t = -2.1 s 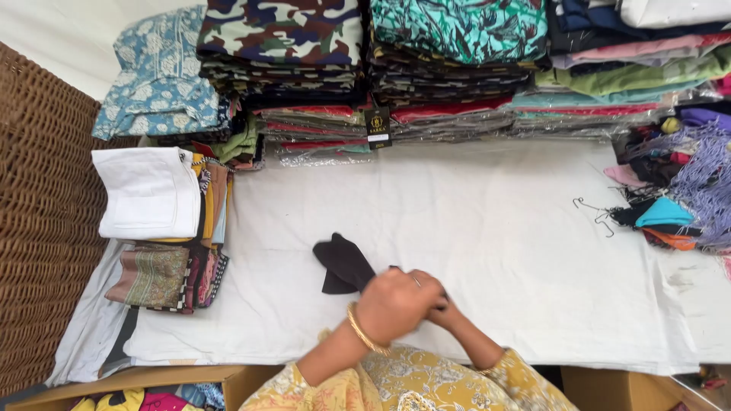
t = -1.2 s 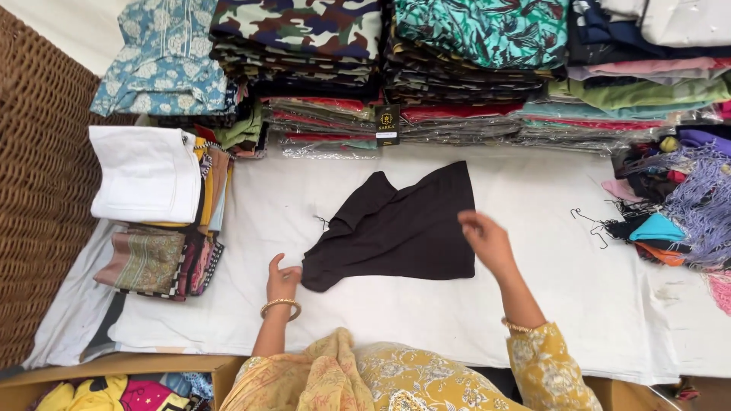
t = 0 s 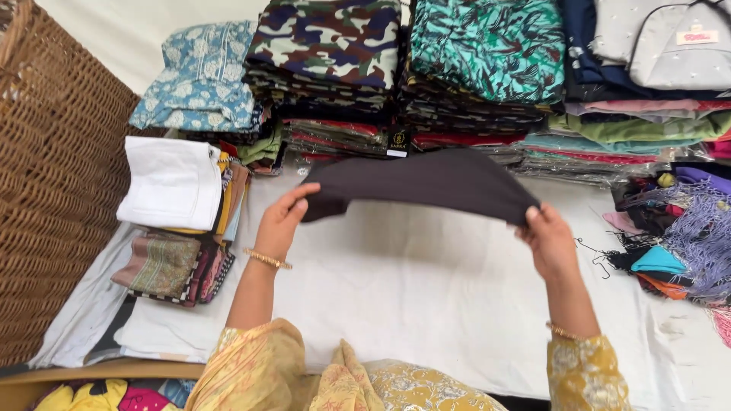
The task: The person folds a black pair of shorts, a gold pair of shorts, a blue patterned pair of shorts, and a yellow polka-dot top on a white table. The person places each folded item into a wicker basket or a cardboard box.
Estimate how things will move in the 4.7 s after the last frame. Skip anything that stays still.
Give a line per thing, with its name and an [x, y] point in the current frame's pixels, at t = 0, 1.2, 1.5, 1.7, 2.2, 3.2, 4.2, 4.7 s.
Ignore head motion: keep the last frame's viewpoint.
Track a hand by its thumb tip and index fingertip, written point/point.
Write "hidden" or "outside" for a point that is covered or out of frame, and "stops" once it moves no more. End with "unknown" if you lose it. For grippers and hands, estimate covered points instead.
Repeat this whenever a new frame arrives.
black T-shirt with colorful lettering: [420, 183] [398, 260] [397, 258] [398, 259] [403, 270] [406, 274] [405, 288] [397, 281]
left hand: [304, 201]/[314, 186] [316, 297]/[321, 297] [300, 295]/[303, 286] [322, 305]/[314, 296] [321, 310]/[310, 308] [347, 220]/[333, 209] [355, 271]/[347, 245] [451, 344]/[476, 333]
right hand: [531, 209]/[524, 205] [477, 308]/[477, 304] [489, 298]/[490, 292] [473, 307]/[488, 304] [482, 321]/[494, 321] [470, 233]/[469, 221] [462, 272]/[466, 253] [474, 260]/[481, 253]

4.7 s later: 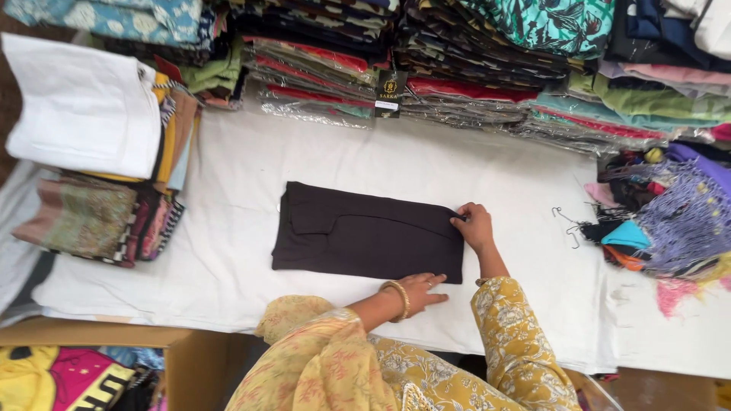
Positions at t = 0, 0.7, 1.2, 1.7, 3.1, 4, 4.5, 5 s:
black T-shirt with colorful lettering: [368, 234] [340, 230] [320, 231] [319, 224] [41, 96] [112, 100] [88, 87] [88, 87]
left hand: [419, 304]/[446, 295] [404, 268]/[393, 264] [282, 254]/[272, 252] [284, 245]/[275, 236] outside [47, 157]/[61, 152] [17, 307]/outside unknown
right hand: [452, 220]/[460, 214] [408, 197]/[413, 184] [295, 194]/[288, 181] [333, 188]/[329, 173] [138, 129]/[108, 101] [161, 176]/[148, 159] [216, 208]/[199, 188] [331, 250]/[327, 243]

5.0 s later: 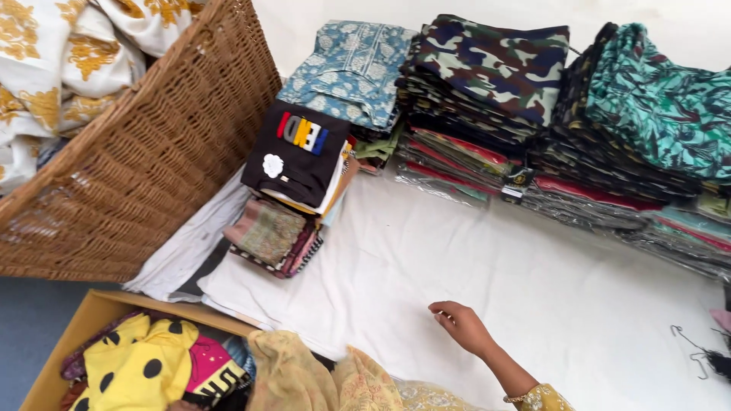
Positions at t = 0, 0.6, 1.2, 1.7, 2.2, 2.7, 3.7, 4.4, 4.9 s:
black drawstring pants: hidden [293, 285] [481, 302] [481, 302] [472, 315] [494, 314] [536, 269] [485, 293] [483, 302]
right hand: [437, 316]/[432, 308] [445, 333]/[439, 287] [576, 322]/[582, 308] outside [453, 290]/[455, 271] [585, 350]/[595, 337] [677, 346]/[672, 336] [575, 327]/[586, 328] [590, 344]/[590, 344]

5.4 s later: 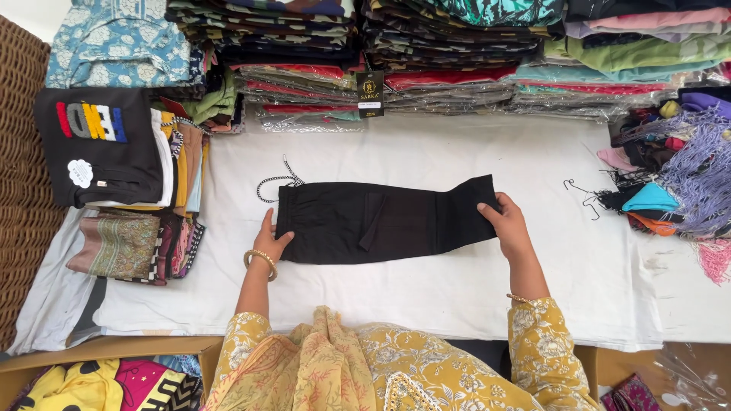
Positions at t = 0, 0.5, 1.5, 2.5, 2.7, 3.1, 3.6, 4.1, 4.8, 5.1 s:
black drawstring pants: [386, 221] [384, 179] [392, 226] [364, 222] [362, 224] [327, 224] [332, 222] [322, 216] [339, 228] [294, 241]
left hand: [291, 235]/[276, 208] [270, 210]/[262, 193] [300, 235]/[299, 213] [297, 235]/[298, 212] [301, 233]/[299, 211] [300, 223]/[306, 215] [312, 225]/[307, 225] [285, 219]/[277, 200] [345, 252]/[344, 243] [286, 239]/[288, 224]
right hand: [482, 204]/[483, 198] [531, 208]/[534, 200] [495, 222]/[496, 211] [429, 219]/[435, 217] [428, 220]/[434, 219] [321, 217]/[329, 208] [376, 223]/[378, 216] [352, 216]/[357, 210] [365, 233]/[368, 219] [337, 251]/[334, 243]

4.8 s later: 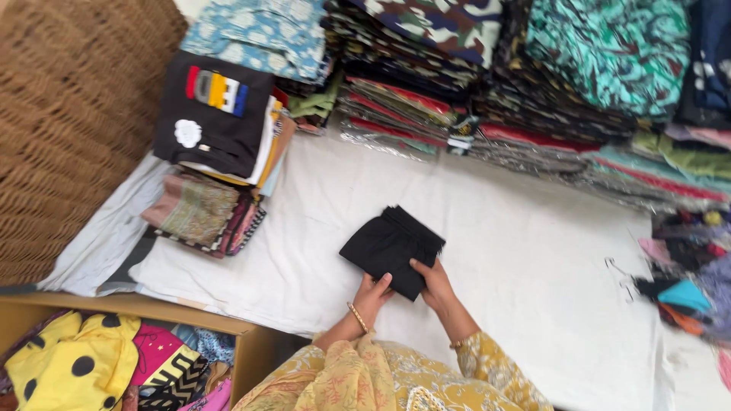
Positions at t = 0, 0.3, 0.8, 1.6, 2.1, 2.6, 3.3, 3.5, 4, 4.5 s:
black drawstring pants: [392, 250] [358, 252] [198, 94] [203, 113] stops
gold satin cloth: hidden hidden hidden hidden hidden hidden [379, 270] [446, 247] [503, 255] [422, 265]
blue patterned cloth: [203, 342] [203, 342] [203, 342] [203, 342] [203, 342] [203, 342] [344, 233] [375, 228] [372, 233] [272, 248]
left hand: [388, 275]/[385, 265] [344, 249]/[346, 235] [202, 122]/[197, 106] [202, 176]/[162, 160] unknown
right hand: [412, 261]/[414, 247] [386, 272]/[382, 263] [386, 272]/[380, 270] [374, 253]/[368, 250] [372, 255]/[367, 252] [396, 268]/[388, 264] [392, 253]/[389, 242] [503, 249]/[501, 242] [495, 249]/[495, 230] outside

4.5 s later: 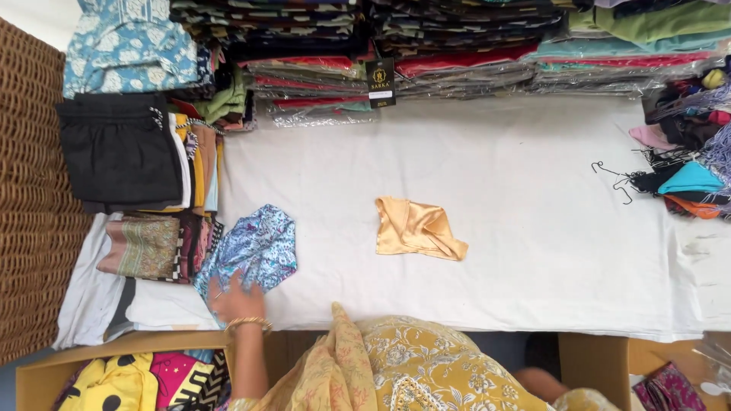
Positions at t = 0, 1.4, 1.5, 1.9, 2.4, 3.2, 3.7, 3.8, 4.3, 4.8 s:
gold satin cloth: [418, 229] [421, 152] [419, 161] [412, 225] [413, 206] [410, 207] [403, 205] [396, 209] [411, 253] [417, 250]
left hand: [256, 285]/[239, 272] [375, 172]/[381, 161] [375, 193]/[381, 182] [362, 265]/[371, 255] [364, 193]/[362, 197] [381, 243]/[418, 230] [397, 210]/[390, 204] [396, 216]/[388, 202] [395, 236]/[405, 221] [406, 244]/[410, 226]
right hand: [495, 370]/[494, 369] [511, 174]/[512, 169] [502, 198]/[497, 195] [485, 268]/[476, 260] [468, 189]/[470, 188] [451, 229]/[451, 224] [424, 244]/[419, 238] [411, 257]/[407, 249] [422, 249]/[418, 242] [410, 248]/[401, 219]

